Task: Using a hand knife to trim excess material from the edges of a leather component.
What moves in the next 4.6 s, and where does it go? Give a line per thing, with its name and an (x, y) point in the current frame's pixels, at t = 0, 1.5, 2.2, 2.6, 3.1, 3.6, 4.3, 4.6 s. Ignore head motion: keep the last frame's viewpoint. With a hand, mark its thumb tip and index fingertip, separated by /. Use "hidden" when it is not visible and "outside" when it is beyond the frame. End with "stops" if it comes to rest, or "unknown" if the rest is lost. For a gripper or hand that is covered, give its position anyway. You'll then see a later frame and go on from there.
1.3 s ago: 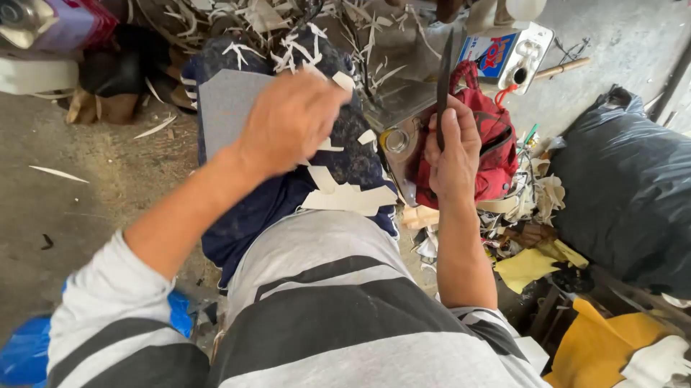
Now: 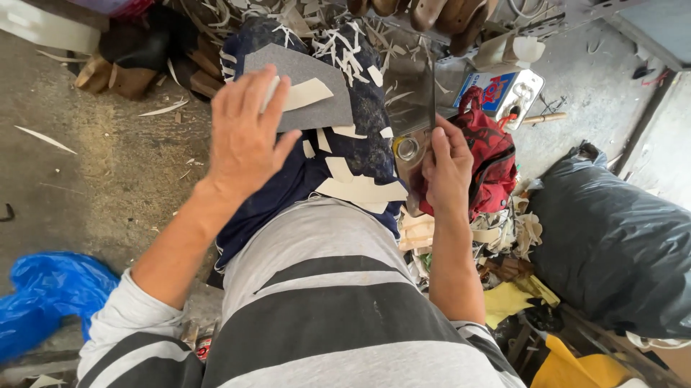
steel skiving knife: (433, 99) (364, 67) (352, 105) (343, 102) (331, 96) (329, 89) (322, 86) (317, 83)
cream tabbed leather piece: (297, 96) (282, 69) (288, 65) (286, 66) (286, 66) (285, 65) (291, 72) (293, 75)
left hand: (305, 131)/(285, 79) (319, 122)/(322, 94) (310, 116)/(322, 95) (313, 115)/(320, 98) (314, 118)/(321, 97) (312, 118)/(312, 88) (313, 121)/(313, 92) (313, 122)/(314, 93)
right hand: (439, 130)/(434, 117) (375, 98)/(381, 77) (366, 130)/(368, 111) (357, 126)/(357, 105) (346, 118)/(343, 100) (348, 112)/(343, 94) (339, 109)/(336, 91) (334, 107)/(332, 88)

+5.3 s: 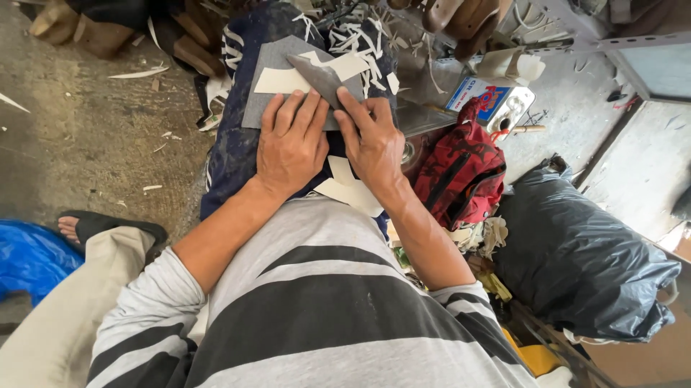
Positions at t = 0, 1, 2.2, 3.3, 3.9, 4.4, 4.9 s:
steel skiving knife: (324, 83) (378, 55) (365, 71) (329, 107) (327, 95) (337, 103) (331, 97)
cream tabbed leather piece: (310, 77) (305, 85) (311, 92) (317, 96) (320, 87) stops
left hand: (323, 126)/(326, 99) (316, 128)/(329, 93) (307, 128)/(325, 106) (324, 143)/(328, 117) (327, 140)/(337, 117) (328, 144)/(343, 119) (328, 144)/(341, 122)
right hand: (339, 112)/(341, 93) (385, 87)/(392, 64) (377, 103)/(383, 79) (348, 127)/(346, 109) (341, 122)/(341, 103) (353, 129)/(353, 110) (347, 126)/(347, 106)

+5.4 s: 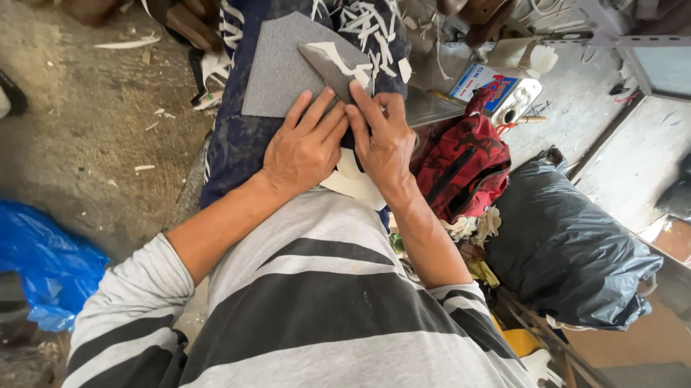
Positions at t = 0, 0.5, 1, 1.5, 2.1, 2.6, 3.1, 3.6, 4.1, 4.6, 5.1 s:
steel skiving knife: (338, 75) (392, 39) (369, 61) (336, 71) (479, 84) (498, 110) (475, 136) (478, 136) (398, 112) (368, 98) (387, 44)
cream tabbed leather piece: (341, 69) (337, 92) (324, 82) (324, 90) outside hidden hidden hidden hidden hidden hidden
cream tabbed leather piece: (356, 186) (356, 186) (356, 186) (356, 186) (356, 186) (356, 186) (365, 182) (323, 102) (300, 78) stops
left hand: (339, 134)/(351, 111) (332, 127)/(356, 102) (320, 114)/(341, 90) (324, 117)/(343, 96) (420, 18)/outside unknown
right hand: (352, 106)/(354, 85) (401, 80)/(409, 59) (382, 95)/(385, 68) (351, 101)/(353, 79) (477, 112)/(473, 96) (498, 135)/(489, 122) (477, 161)/(471, 143) (475, 168)/(473, 149) (401, 142)/(410, 121) (377, 130)/(381, 111) (392, 87)/(403, 62)

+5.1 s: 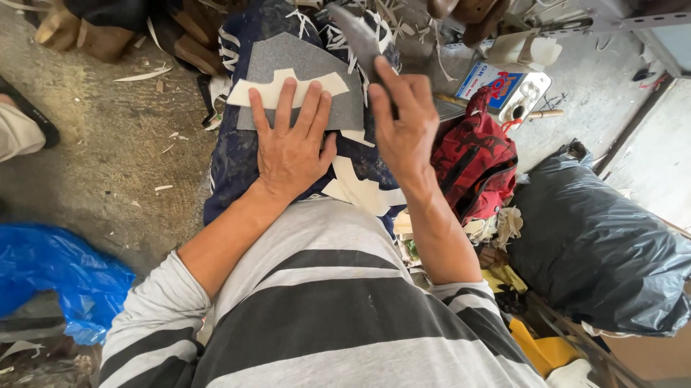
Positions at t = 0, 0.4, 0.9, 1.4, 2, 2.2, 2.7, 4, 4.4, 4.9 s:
steel skiving knife: (364, 48) (368, 111) (360, 111) (331, 98) (335, 96) (342, 96) (323, 91) (340, 96) (325, 78) (342, 107)
cream tabbed leather piece: (287, 88) (287, 63) (289, 65) (285, 62) (280, 65) (290, 72) (300, 81) (305, 82) (299, 78) (308, 92)
left hand: (331, 130)/(330, 91) (320, 134)/(334, 100) (312, 120)/(329, 101) (316, 120)/(327, 105) (312, 128)/(308, 92) (317, 133)/(316, 96) (312, 130)/(314, 96) (315, 120)/(329, 101) (312, 122)/(326, 97) (305, 127)/(321, 102)
right hand: (373, 91)/(382, 65) (381, 140)/(386, 116) (374, 138)/(378, 117) (349, 125)/(350, 103) (353, 122)/(350, 101) (361, 123)/(359, 102) (344, 119)/(342, 97) (357, 129)/(360, 106) (341, 107)/(342, 86) (362, 133)/(362, 112)

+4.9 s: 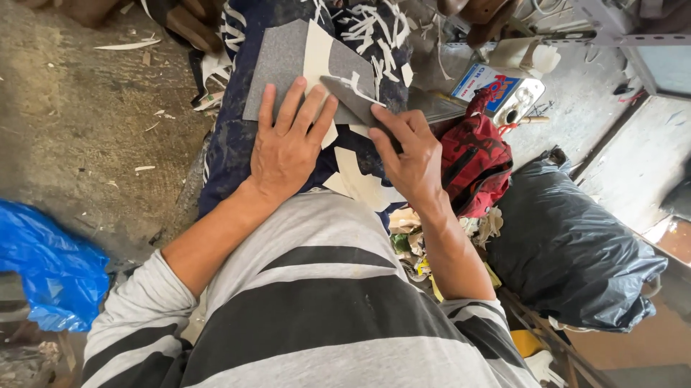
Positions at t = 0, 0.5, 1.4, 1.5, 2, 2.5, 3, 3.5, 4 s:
steel skiving knife: (356, 101) (357, 103) (331, 90) (335, 89) (325, 81) (322, 81) (325, 43) (357, 108) (351, 82)
cream tabbed leather piece: (318, 82) (318, 77) (321, 88) (322, 86) (320, 79) (321, 78) (323, 81) (324, 90) (323, 103)
left hand: (315, 119)/(336, 95) (312, 121)/(333, 98) (330, 135)/(344, 111) (330, 135)/(345, 109) (328, 130)/(343, 108) (328, 129)/(341, 109) (327, 128)/(346, 104) (323, 119)/(339, 101) (317, 119)/(336, 98)
right hand: (374, 129)/(376, 108) (374, 130)/(374, 110) (353, 114)/(352, 94) (357, 116)/(356, 96) (348, 113)/(348, 91) (343, 111)/(342, 89) (348, 80)/(352, 55) (371, 135)/(376, 113) (367, 113)/(370, 91)

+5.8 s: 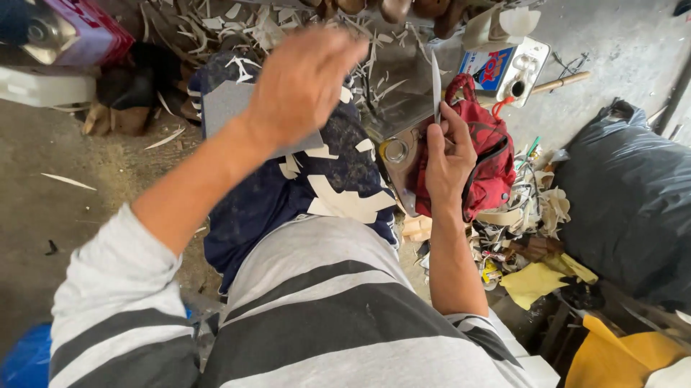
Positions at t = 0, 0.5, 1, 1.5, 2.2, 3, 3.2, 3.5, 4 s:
steel skiving knife: (436, 95) (421, 125) (378, 180) (335, 134) (305, 143) (274, 125) (296, 81) (311, 132) (309, 135)
cream tabbed leather piece: (352, 205) (349, 201) (343, 208) (292, 160) (251, 132) (250, 130) (251, 124) (254, 108) (252, 107)
right hand: (435, 126)/(445, 107) (425, 160)/(434, 140) (384, 206)/(395, 178) (332, 167)/(345, 132) (318, 169)/(320, 147) (292, 147)/(291, 129) (310, 119)/(316, 95) (328, 154)/(329, 132) (328, 157)/(326, 137)

